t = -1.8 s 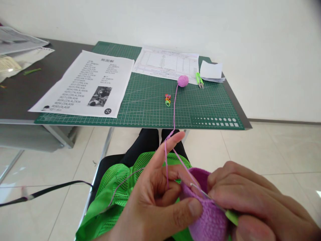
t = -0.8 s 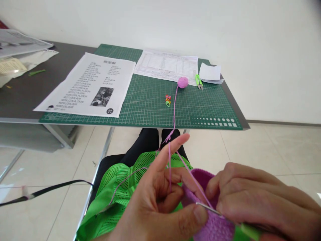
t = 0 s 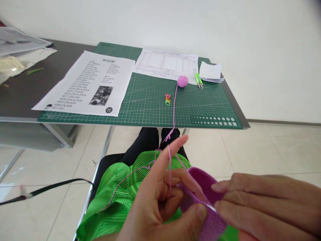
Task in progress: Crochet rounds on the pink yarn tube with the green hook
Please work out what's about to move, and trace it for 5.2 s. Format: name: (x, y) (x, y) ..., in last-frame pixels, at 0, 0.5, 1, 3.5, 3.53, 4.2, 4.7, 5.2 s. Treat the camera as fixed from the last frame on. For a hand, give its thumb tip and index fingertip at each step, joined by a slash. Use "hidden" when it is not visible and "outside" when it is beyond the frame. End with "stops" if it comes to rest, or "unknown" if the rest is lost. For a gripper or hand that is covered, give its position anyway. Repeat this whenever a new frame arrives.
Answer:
pink crocheted tube: (206, 204) (185, 173) (196, 201) (198, 203) (198, 203) (199, 194) (198, 185) (193, 188)
green crochet hook: (240, 230) (226, 216) (227, 210) hidden hidden hidden (237, 205) (245, 202)
left hand: (205, 205)/(185, 137) (192, 173)/(165, 134) (199, 184)/(177, 136) (203, 199)/(191, 144) (203, 200)/(191, 145) (204, 188)/(192, 142) (205, 187)/(166, 127) (191, 173)/(173, 129)
right hand: outside/(214, 213) (195, 177)/(192, 191) (227, 216)/(204, 194) unknown

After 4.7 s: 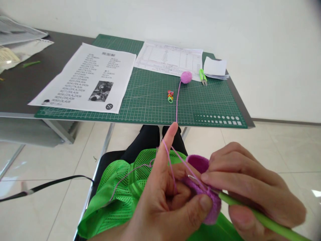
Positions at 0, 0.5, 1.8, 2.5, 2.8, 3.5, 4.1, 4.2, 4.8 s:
pink crocheted tube: (206, 189) (201, 193) (190, 182) (185, 183) (185, 183) (194, 198) (196, 193) (193, 189) (163, 140)
green crochet hook: (253, 216) (263, 213) (235, 174) (233, 170) (235, 174) (264, 190) (254, 179) (249, 174) (180, 112)
left hand: (213, 191)/(170, 126) (198, 176)/(178, 128) unknown
right hand: (229, 214)/(205, 186) (217, 200)/(208, 193) (195, 193)/(207, 194) (187, 194)/(196, 191) (182, 186)/(194, 195) (196, 211)/(209, 206) (194, 196)/(212, 202) (198, 197)/(204, 195) (177, 99)/(178, 96)

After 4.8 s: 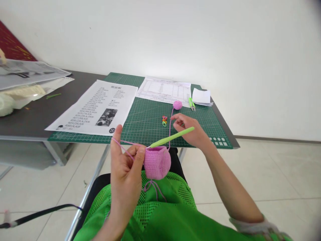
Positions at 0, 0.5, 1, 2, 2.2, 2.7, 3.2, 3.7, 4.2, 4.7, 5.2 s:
pink crocheted tube: (157, 162) (152, 163) (150, 166) (153, 168) (154, 179) (166, 177) (168, 180) (160, 171) (158, 166) (160, 163) (159, 167)
green crochet hook: (171, 138) (164, 135) (163, 134) (172, 141) (179, 147) (199, 173) (221, 160) (191, 109) (183, 123) stops
green stitch marker: (165, 124) (165, 124) (165, 124) (165, 124) (165, 124) (165, 124) (165, 124) (165, 124) (165, 124) (174, 129) (192, 138)
bunch of colorful stitch markers: (165, 119) (168, 119) hidden hidden (172, 118) stops
left hand: (144, 146)/(120, 125) (137, 144)/(118, 125) (135, 146)/(119, 126) (137, 149)/(111, 124) (142, 151)/(113, 124) (159, 164)/(140, 129) (163, 169)/(144, 133) (151, 161)/(133, 129) (150, 157)/(132, 126) (147, 156)/(129, 124) (147, 160)/(128, 123)
right hand: (171, 124)/(172, 121) (163, 121)/(165, 116) unknown

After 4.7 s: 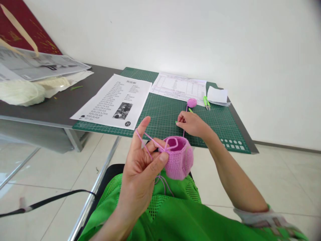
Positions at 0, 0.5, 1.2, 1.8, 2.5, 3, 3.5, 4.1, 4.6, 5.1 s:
pink crocheted tube: (179, 159) (181, 162) (177, 175) (180, 178) (170, 164) (172, 160) (190, 171) (205, 190) (209, 189) (207, 190)
green stitch marker: (190, 126) (214, 137) (204, 142) (194, 147) hidden hidden (268, 179) (232, 192) (227, 192) (225, 170)
left hand: (167, 151)/(148, 117) (168, 154)/(149, 116) (164, 157)/(158, 124) (173, 162)/(163, 125) (159, 152)/(150, 123) (160, 148)/(152, 121) (181, 159)/(170, 126) (193, 170)/(186, 136) (201, 178)/(200, 190) (198, 179)/(199, 194)
right hand: (173, 122)/(173, 118) (207, 138)/(209, 140) (208, 160)/(199, 160) (191, 166)/(189, 168) unknown

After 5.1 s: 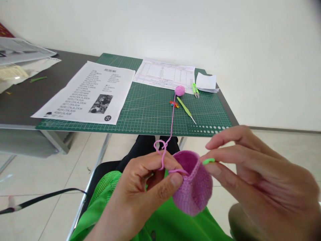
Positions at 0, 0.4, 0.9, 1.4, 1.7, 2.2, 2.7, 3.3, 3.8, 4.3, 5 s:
pink crocheted tube: (192, 183) (188, 178) (185, 175) (181, 168) (174, 161) (175, 164) (172, 164) (166, 161) (173, 169) (167, 161) (162, 157)
green stitch marker: (209, 161) (197, 182) (196, 182) (195, 177) (194, 173) (189, 167) (188, 163) (181, 165) (183, 165) (181, 161) (179, 163)
left hand: (182, 174)/(184, 189) (187, 175)/(188, 190) (188, 177)/(193, 190) (187, 181)/(196, 194) (185, 185)/(199, 189) (182, 174)/(193, 179) (179, 175)/(187, 179) (174, 175)/(182, 177) (166, 163)/(171, 165) (173, 175)/(179, 169) (172, 175)/(182, 170)
right hand: (204, 173)/(204, 177) (195, 189)/(199, 209) (197, 186)/(206, 210) (193, 182)/(208, 207) (195, 177)/(208, 201) (191, 169)/(202, 193) (190, 168)/(195, 190) (186, 174)/(185, 184) (183, 172)/(184, 189) (181, 169)/(182, 184) (183, 169)/(181, 183)

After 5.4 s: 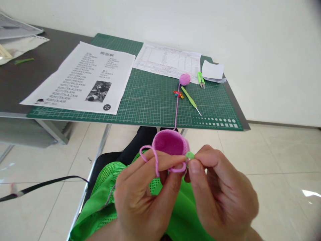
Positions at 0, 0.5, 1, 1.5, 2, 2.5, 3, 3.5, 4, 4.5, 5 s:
pink crocheted tube: (171, 151) (182, 174) (192, 179) (197, 186) (198, 184) (189, 182) (186, 176) (198, 183) (193, 188) (199, 189) (196, 177)
green crochet hook: (191, 100) (191, 100) (191, 100) (191, 100) (191, 100) (191, 101) (200, 96) hidden (257, 184) (261, 180) (255, 181)
green stitch marker: (190, 157) (188, 163) (199, 163) (199, 171) (203, 176) (197, 171) (194, 166) (208, 174) (200, 168) (205, 167) (200, 161)
left hand: (178, 167)/(190, 162) (179, 163)/(186, 174) (173, 165)/(172, 133) (187, 173)/(181, 142) (186, 171)/(178, 137) (185, 165)/(174, 132) (184, 160)/(172, 129) (196, 168)/(183, 134) (192, 168)/(180, 133) (156, 154)/(166, 151) (171, 166)/(179, 152)
right hand: (191, 165)/(189, 175) (190, 163)/(182, 165) (200, 171)/(198, 178) (201, 180)/(203, 185) (209, 180)/(207, 183) (195, 104)/(199, 103) (195, 96)/(192, 98) (262, 176)/(228, 167) (200, 189)/(204, 173) (207, 182)/(211, 172) (201, 172)/(206, 168)

